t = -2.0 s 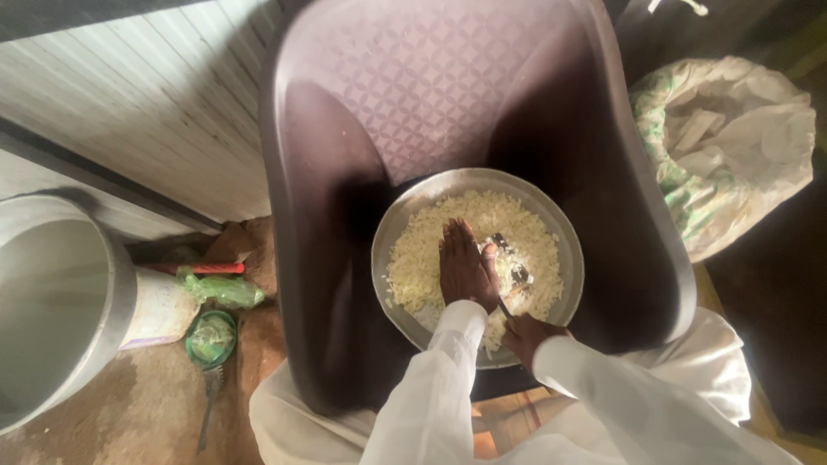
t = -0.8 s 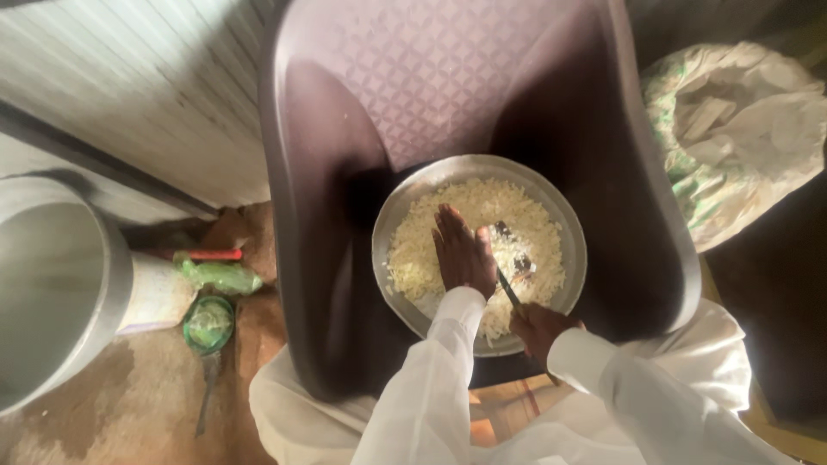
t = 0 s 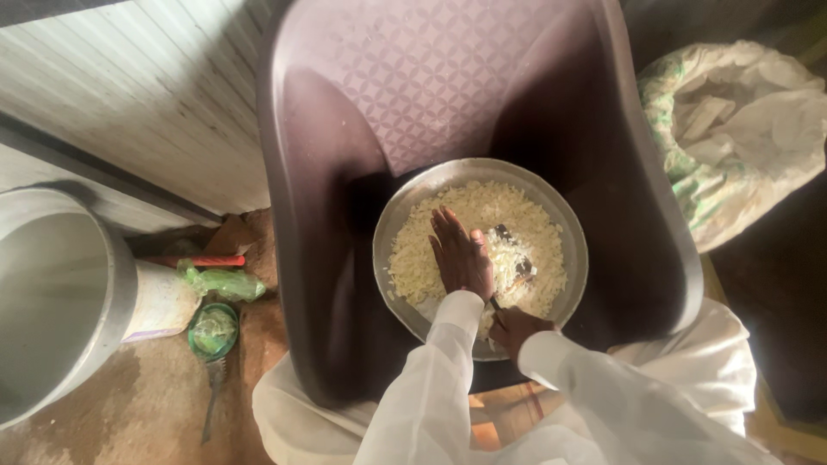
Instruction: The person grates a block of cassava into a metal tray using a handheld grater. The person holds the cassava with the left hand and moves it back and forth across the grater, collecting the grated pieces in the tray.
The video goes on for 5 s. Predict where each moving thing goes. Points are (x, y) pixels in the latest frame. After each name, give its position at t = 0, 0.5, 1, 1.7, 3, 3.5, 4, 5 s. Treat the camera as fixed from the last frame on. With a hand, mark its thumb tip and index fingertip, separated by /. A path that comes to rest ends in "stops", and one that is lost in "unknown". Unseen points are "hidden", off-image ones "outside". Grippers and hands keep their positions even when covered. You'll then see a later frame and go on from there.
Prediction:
dark-bladed knife with wooden handle: (496, 306) (488, 314) (491, 309) (572, 325) (508, 308) (499, 308) (495, 314) (513, 294)
left hand: (478, 230)/(444, 210) (470, 229)/(434, 210) (469, 229)/(434, 209) (536, 263)/(523, 241) (487, 225)/(457, 204) (478, 222)/(447, 204) (472, 221)/(440, 204) (469, 223)/(439, 204)
right hand: (489, 324)/(499, 329) (480, 328)/(493, 330) (485, 330)/(493, 324) (587, 373)/(592, 378) (506, 330)/(516, 330) (497, 331)/(505, 333) (490, 340)/(505, 333) (514, 330)/(527, 322)

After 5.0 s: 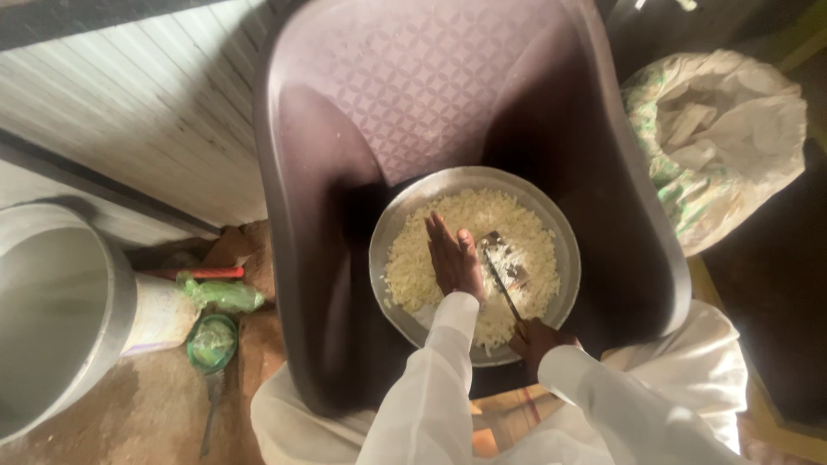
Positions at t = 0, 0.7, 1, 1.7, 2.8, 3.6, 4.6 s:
dark-bladed knife with wooden handle: (509, 301) (520, 291) (522, 296) (581, 302) (575, 326) (573, 324) (567, 336)
left hand: (462, 232)/(432, 214) (461, 233)/(431, 214) (462, 233)/(436, 211) (528, 278)/(537, 254) (414, 260)/(425, 224) (393, 242)/(402, 232) (407, 255)/(404, 234)
right hand: (511, 338)/(523, 329) (527, 328)/(534, 336) (522, 332)/(526, 333) (579, 344)/(578, 346) (579, 372)/(577, 370) (574, 375)/(572, 377) (565, 385)/(562, 384)

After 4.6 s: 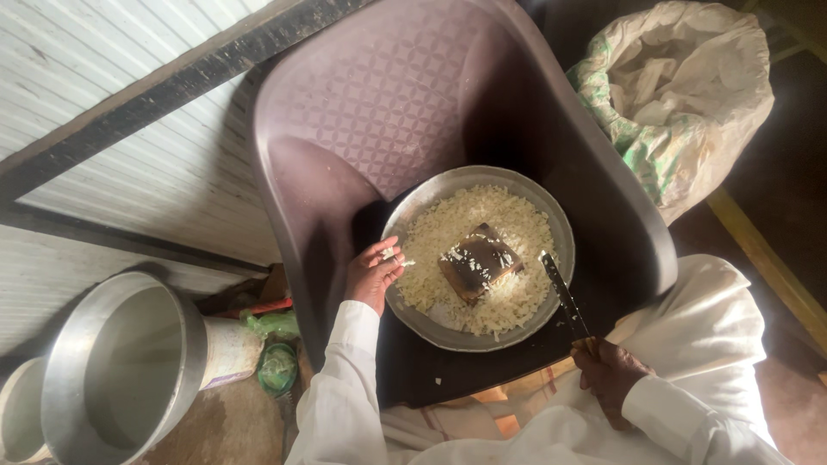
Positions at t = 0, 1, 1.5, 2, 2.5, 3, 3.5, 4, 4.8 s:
handful of chopped white pieces: hidden hidden hidden hidden hidden (487, 292) (490, 295) (487, 301) (476, 255)
left hand: (397, 259)/(394, 241) (483, 311)/(456, 292) (508, 325)/(490, 274) (523, 318)/(501, 276) (528, 297)/(511, 271) (510, 305)/(512, 284) (509, 316)/(510, 290) (500, 306)/(501, 291) (479, 263)/(483, 245)

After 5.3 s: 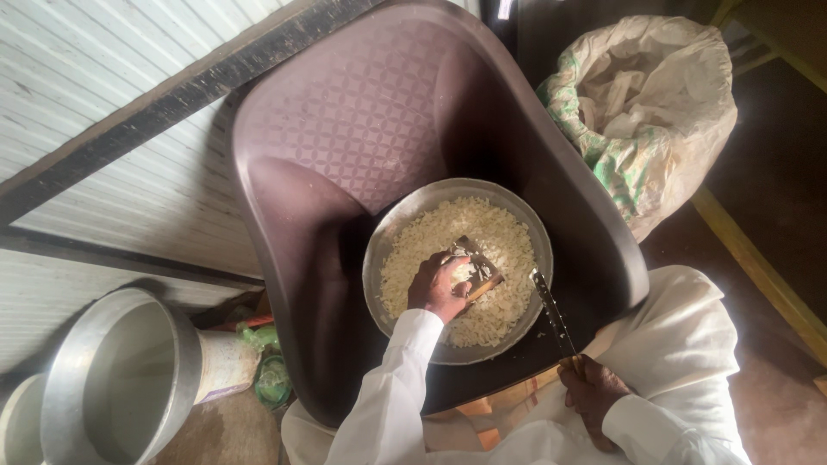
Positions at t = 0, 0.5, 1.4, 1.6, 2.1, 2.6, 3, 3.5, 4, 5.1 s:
left hand: (463, 285)/(464, 258) (454, 284)/(459, 256) (460, 285)/(457, 267) (497, 322)/(509, 290) (486, 345)/(497, 327) (446, 341)/(453, 333) (474, 331)/(451, 322) (466, 329)/(454, 319) (476, 325)/(449, 322) (451, 338)/(452, 321)

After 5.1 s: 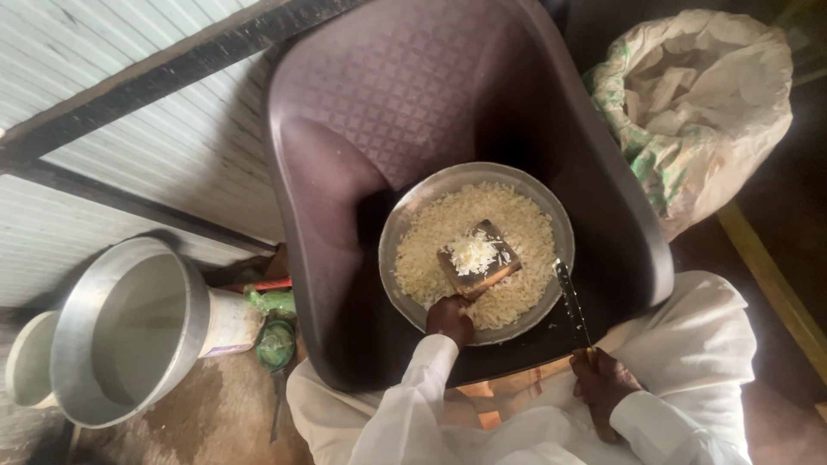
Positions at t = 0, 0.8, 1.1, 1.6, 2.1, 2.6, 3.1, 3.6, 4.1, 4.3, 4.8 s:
dark-bladed knife with wooden handle: (576, 316) (580, 315) (581, 316) (578, 317) (576, 314) (575, 314) (586, 311) (575, 305) (525, 267) (515, 264) (510, 268)
left hand: (463, 318)/(466, 301) (474, 315)/(473, 299) (501, 314)/(468, 305) (472, 316)/(469, 302) (467, 323)/(473, 314) (452, 275)/(450, 260) (483, 224)/(489, 215) (469, 230)/(487, 220) (483, 259)/(482, 224) (479, 262)/(479, 231) (479, 261)/(475, 237)
right hand: (573, 360)/(575, 365) (577, 361)/(576, 360) (578, 360)/(577, 362) (575, 362)/(575, 364) (575, 358)/(574, 367) (576, 355)/(579, 366) (585, 355)/(586, 359) (573, 345)/(574, 348) (523, 302)/(526, 300) (513, 295)/(518, 302) (504, 295)/(516, 293)

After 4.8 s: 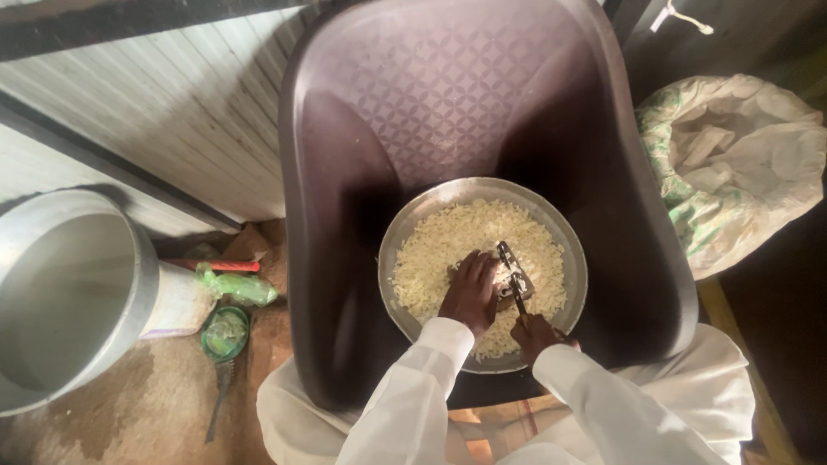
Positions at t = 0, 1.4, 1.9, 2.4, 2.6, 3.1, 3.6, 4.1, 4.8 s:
dark-bladed knife with wooden handle: (518, 296) (525, 302) (508, 297) (524, 313) (520, 298) (505, 296) (519, 311) (505, 300) (517, 308)
left hand: (495, 285)/(495, 260) (485, 298)/(487, 258) (483, 285)/(484, 268) (480, 289)/(485, 270) (479, 288)/(485, 269) (478, 288)/(478, 273) (476, 292)/(477, 275) (477, 295)/(474, 272) (479, 298)/(480, 274)
right hand: (510, 324)/(520, 323) (526, 338)/(527, 341) (508, 330)/(512, 331) (529, 353)/(537, 357) (523, 340)/(525, 338) (505, 328)/(509, 333) (524, 350)/(529, 353) (506, 341)/(511, 340) (520, 347)/(523, 348)

